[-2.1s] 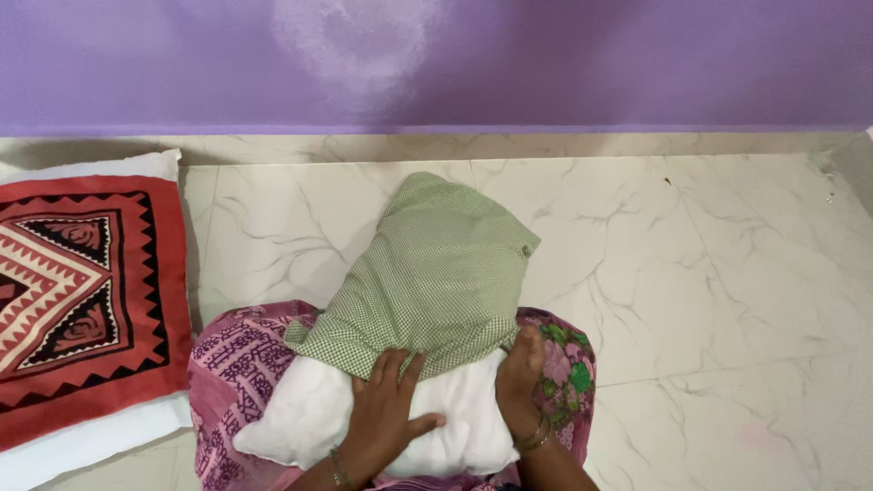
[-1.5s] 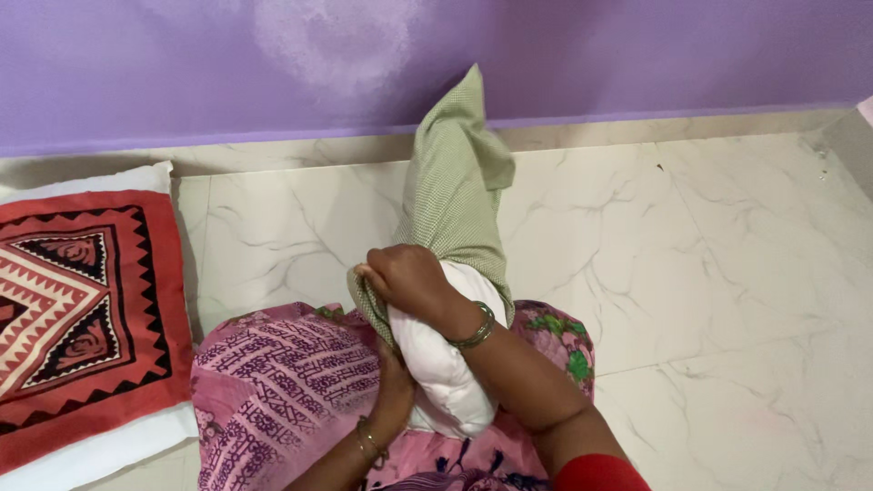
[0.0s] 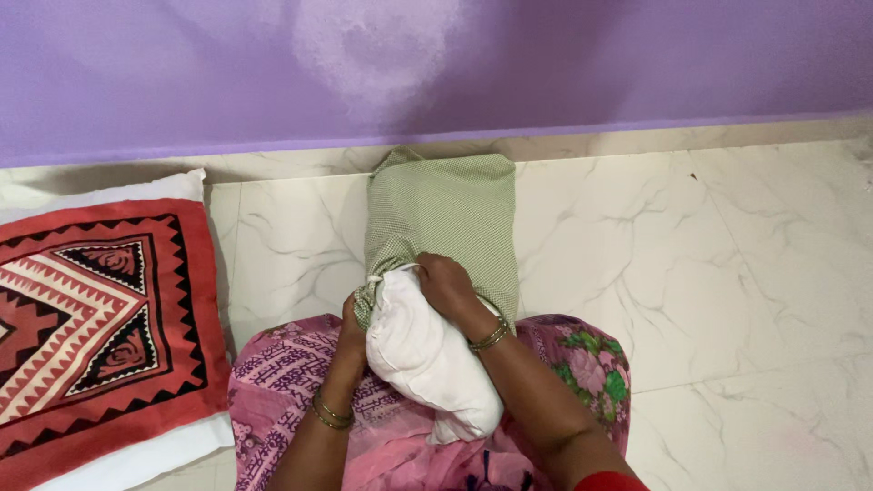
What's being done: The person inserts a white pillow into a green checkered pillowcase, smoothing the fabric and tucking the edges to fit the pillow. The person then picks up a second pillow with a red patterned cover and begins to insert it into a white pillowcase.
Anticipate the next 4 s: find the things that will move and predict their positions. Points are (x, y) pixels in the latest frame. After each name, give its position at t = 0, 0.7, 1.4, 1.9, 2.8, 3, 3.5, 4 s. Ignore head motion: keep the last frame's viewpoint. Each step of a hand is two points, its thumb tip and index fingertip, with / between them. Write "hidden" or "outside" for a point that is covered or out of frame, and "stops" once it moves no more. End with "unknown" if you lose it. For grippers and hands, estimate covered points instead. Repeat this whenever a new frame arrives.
small white pillow: (426, 355) (430, 379) (433, 361) (416, 359) (433, 374) (432, 372) (430, 374) (386, 366)
green checkered pillowcase: (443, 225) (431, 240) (427, 237) (418, 241) (421, 236) (421, 235) (425, 237) (431, 252)
left hand: (383, 314)/(364, 289) (386, 321)/(370, 305) (362, 340)/(352, 331) (340, 377)/(316, 360) (441, 311)/(451, 292) (437, 308)/(442, 298) (441, 303)/(438, 300) (462, 350)/(462, 326)
right hand: (417, 268)/(417, 267) (403, 319)/(411, 313) (473, 330)/(479, 307) (490, 310)/(488, 300) (496, 310)/(502, 295) (495, 304)/(507, 298) (489, 314)/(497, 301) (509, 334)/(505, 317)

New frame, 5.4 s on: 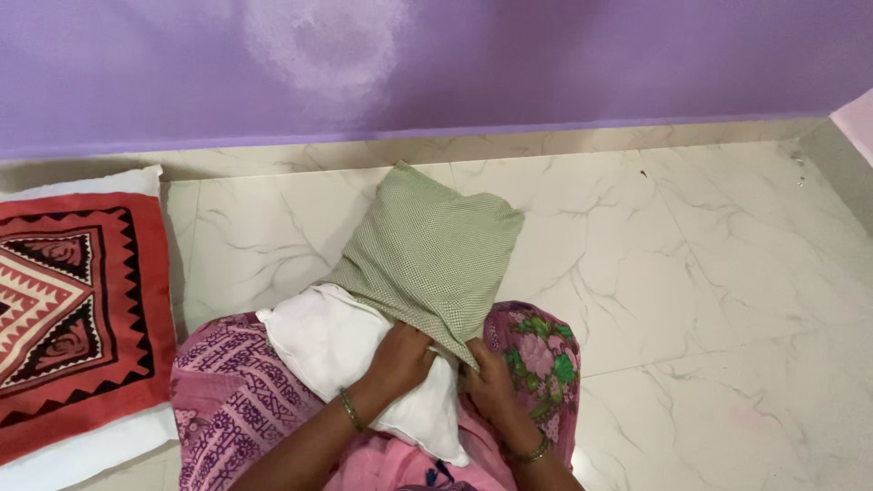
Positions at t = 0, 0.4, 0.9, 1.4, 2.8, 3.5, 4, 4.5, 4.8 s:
small white pillow: (355, 355) (382, 363) (394, 360) (467, 399) (398, 405) (380, 393) (332, 383) (341, 395) (325, 386)
green checkered pillowcase: (430, 259) (435, 256) (431, 255) (384, 246) (388, 271) (390, 273) (380, 259) (411, 284) (410, 290)
left hand: (432, 350)/(433, 337) (323, 302)/(302, 278) (342, 295)/(325, 288) (457, 369)/(445, 342) (322, 352)/(328, 341) (430, 456)/(430, 387) (420, 370)/(427, 335) (448, 385)/(442, 378) (408, 435)/(417, 407)
right hand: (464, 359)/(462, 351) (468, 372)/(464, 353) (469, 379)/(476, 372) (421, 279)/(432, 260) (434, 372)/(431, 340) (509, 353)/(501, 338) (472, 335)/(463, 332) (475, 395)/(495, 406) (478, 426)/(485, 392)

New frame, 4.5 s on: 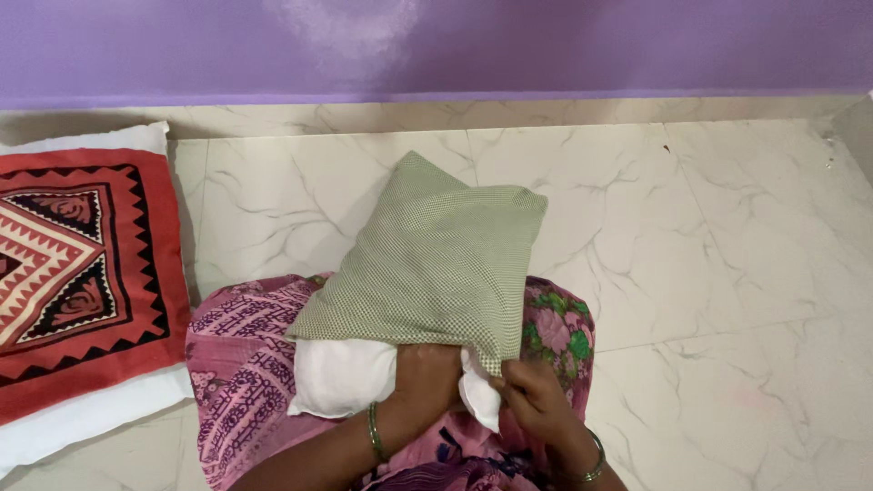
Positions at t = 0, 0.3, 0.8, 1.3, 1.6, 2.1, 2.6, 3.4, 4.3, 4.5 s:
small white pillow: (357, 375) (343, 366) (379, 385) (388, 427) (375, 417) (370, 445) (371, 441) (395, 343) (362, 421) (457, 408)
green checkered pillowcase: (430, 266) (430, 272) (440, 273) (410, 288) (407, 281) (417, 304) (410, 302) (419, 248) (418, 291) (416, 286)
left hand: (464, 368)/(457, 360) (427, 417)/(435, 390) (331, 319)/(341, 298) (331, 403)/(330, 377) (285, 375)/(287, 349) (305, 398)/(314, 380) (308, 402)/(305, 375) (538, 348)/(560, 326) (470, 428)/(469, 393) (400, 386)/(421, 351)
right hand: (494, 379)/(513, 391) (498, 410)/(504, 376) (433, 396)/(440, 361) (445, 403)/(451, 375) (444, 385)/(447, 366) (447, 416)/(451, 423) (423, 428)/(425, 369) (441, 398)/(436, 372) (503, 380)/(505, 344) (512, 359)/(507, 347)

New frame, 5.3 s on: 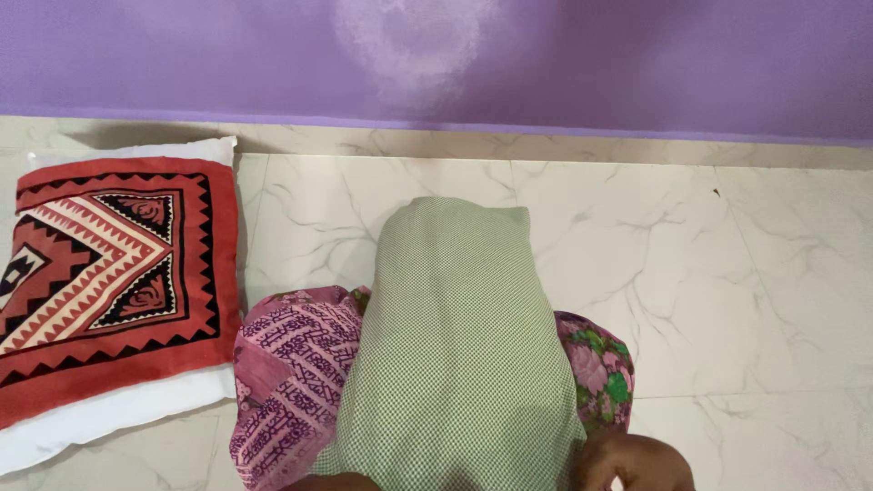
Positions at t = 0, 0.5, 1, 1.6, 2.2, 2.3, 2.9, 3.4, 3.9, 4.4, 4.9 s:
green checkered pillowcase: (454, 348) (447, 337) (448, 311) (454, 315) (528, 253) (521, 246) (505, 243) (509, 242) (507, 244) stops
left hand: outside/(367, 467) (382, 273)/(354, 269) (402, 284)/(372, 275) (406, 270)/(386, 249) (405, 254)/(396, 234) (416, 262)/(400, 238) (428, 259)/(412, 230) (424, 250)/(403, 230) (423, 254)/(402, 234) (420, 259)/(401, 239) (414, 279)/(396, 250)
right hand: outside (498, 290)/(532, 272) (489, 283)/(523, 278) (501, 267)/(509, 275) (579, 268)/(606, 297) (549, 266)/(578, 293) (544, 255)/(557, 243) (521, 238)/(543, 222) (519, 241)/(540, 223) (516, 244)/(537, 226) (513, 259)/(531, 238)

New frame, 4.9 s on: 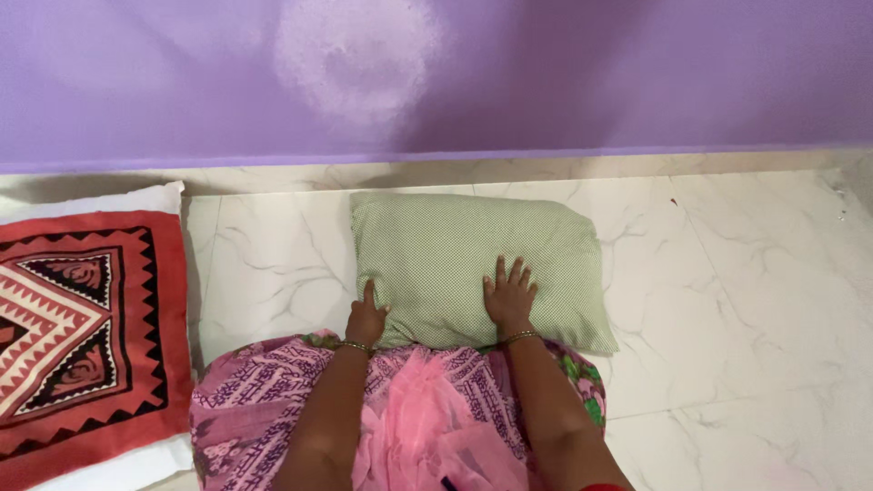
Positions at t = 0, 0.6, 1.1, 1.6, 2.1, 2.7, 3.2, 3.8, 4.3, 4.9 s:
green checkered pillowcase: (477, 270) (474, 275) (476, 271) (478, 258) (482, 235) (495, 242) (568, 275) (614, 301) (633, 298) (642, 304)
left hand: (388, 307)/(368, 279) (374, 320)/(369, 292) (421, 323)/(397, 284) (427, 306)/(406, 269) (433, 282)/(416, 244) (448, 283)/(436, 245) (509, 294)/(513, 257) (544, 274)/(561, 251) (524, 281)/(537, 261) (384, 263)/(381, 235)
right hand: (486, 279)/(502, 256) (480, 296)/(500, 270) (454, 320)/(478, 276) (451, 298)/(476, 258) (455, 272)/(480, 236) (471, 277)/(497, 243) (532, 311)/(568, 283) (560, 301)/(604, 290) (581, 282)/(627, 278) (561, 307)/(599, 293)

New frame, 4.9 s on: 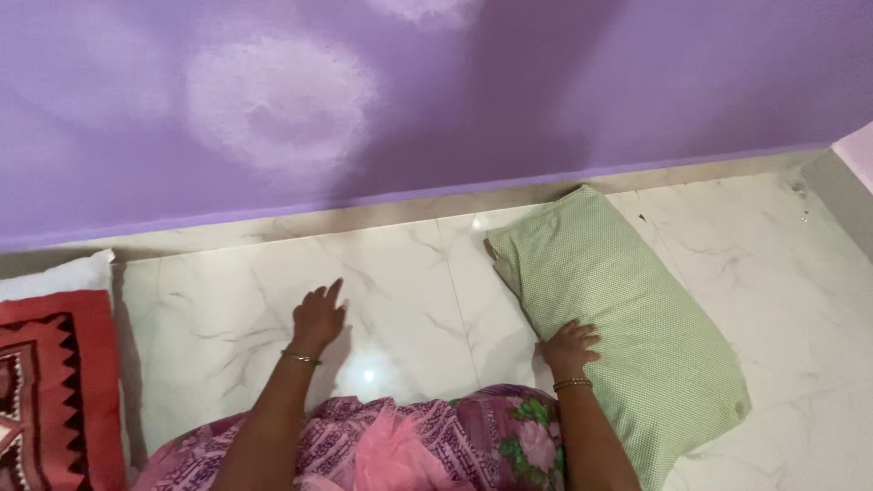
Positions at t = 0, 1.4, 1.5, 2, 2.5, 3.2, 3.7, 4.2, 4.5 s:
red patterned cover: (48, 396) (57, 447) (86, 444) (256, 353) (328, 347) (332, 325) (328, 318) (324, 313) (324, 312)
large white pillow: (61, 278) (42, 286) (97, 279) (221, 353) (307, 347) (320, 327) (314, 316) stops
left hand: (342, 310)/(336, 280) outside (22, 454)/outside (213, 365)/(200, 341) (371, 343)/(364, 299) (235, 338)/(194, 327) (207, 362)/(175, 369) (201, 369)/(182, 379) (200, 375)/(182, 380)
right hand: (538, 336)/(576, 317) (137, 470)/(155, 425) (153, 450)/(182, 425) (283, 422)/(294, 423) (401, 383)/(397, 382) (407, 370)/(404, 369) (435, 374)/(438, 368) (413, 390)/(427, 386) (414, 389)/(428, 391)

